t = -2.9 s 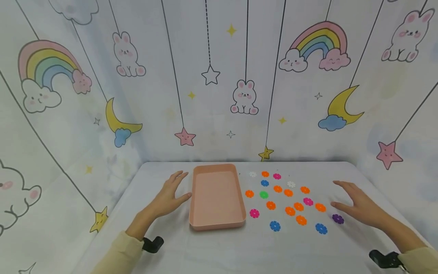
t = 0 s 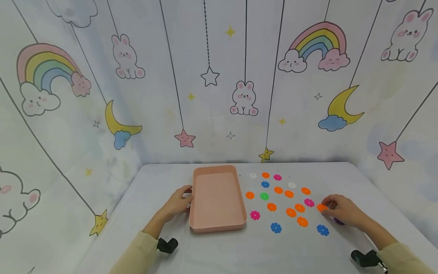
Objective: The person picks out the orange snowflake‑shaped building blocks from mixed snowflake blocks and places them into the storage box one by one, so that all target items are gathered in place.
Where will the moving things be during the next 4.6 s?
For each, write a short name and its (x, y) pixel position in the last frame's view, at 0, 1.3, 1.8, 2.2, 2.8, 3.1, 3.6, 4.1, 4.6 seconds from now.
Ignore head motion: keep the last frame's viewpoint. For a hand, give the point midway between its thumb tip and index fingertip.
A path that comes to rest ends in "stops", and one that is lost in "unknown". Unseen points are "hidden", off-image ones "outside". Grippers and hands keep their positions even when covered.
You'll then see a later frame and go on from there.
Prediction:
orange snowflake block: (322, 208) (316, 203) (305, 201) (296, 201) (284, 201) (279, 202) (268, 201) (257, 198) (247, 198)
right hand: (324, 209) (321, 203) (310, 201) (300, 201) (288, 202) (282, 202) (271, 201) (261, 198) (250, 197)

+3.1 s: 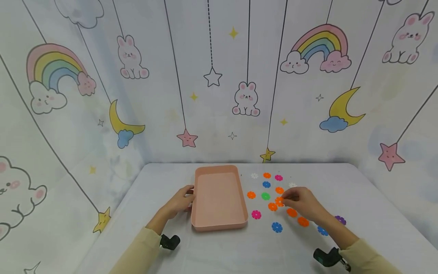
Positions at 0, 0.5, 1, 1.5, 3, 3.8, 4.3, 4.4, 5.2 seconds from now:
orange snowflake block: (280, 202) (269, 201) (259, 198) (248, 198) (217, 200) (209, 207) stops
right hand: (284, 201) (273, 200) (262, 198) (252, 196) (220, 199) (211, 205) stops

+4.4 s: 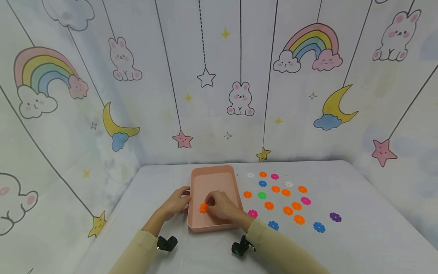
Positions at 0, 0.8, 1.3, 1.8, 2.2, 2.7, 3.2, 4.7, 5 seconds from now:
right hand: (207, 208) (206, 208) (211, 206) (222, 207) (230, 207) (247, 203) (264, 197) (295, 186) (300, 185)

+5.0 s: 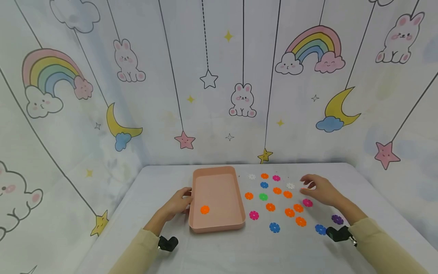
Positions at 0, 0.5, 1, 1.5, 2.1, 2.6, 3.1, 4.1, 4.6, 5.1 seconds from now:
orange snowflake block: (303, 190) (303, 190) (303, 190) (304, 191) (304, 191) (306, 191) (306, 191) (298, 188) (293, 188) (287, 189)
right hand: (302, 187) (308, 189) (308, 190) (308, 192) (309, 193) (312, 191) (312, 191) (304, 189) (298, 189) (291, 189)

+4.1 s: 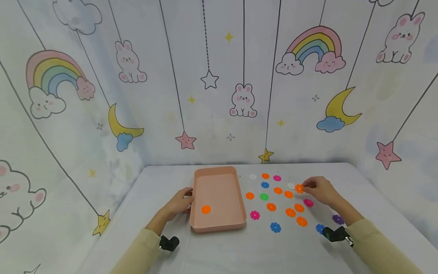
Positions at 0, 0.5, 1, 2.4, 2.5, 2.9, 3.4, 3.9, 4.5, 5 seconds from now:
orange snowflake block: (299, 188) (293, 188) (288, 188) (269, 192) (268, 193) (262, 193) (256, 194) (252, 196) (242, 197) (228, 202)
right hand: (305, 189) (298, 189) (292, 189) (273, 192) (272, 192) (266, 193) (260, 194) (255, 195) (246, 196) (232, 201)

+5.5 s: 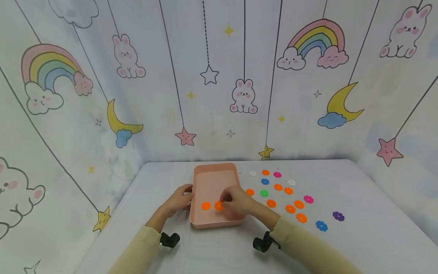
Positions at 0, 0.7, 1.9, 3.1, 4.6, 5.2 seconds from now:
right hand: (223, 204) (219, 210) (229, 205) (268, 172) stops

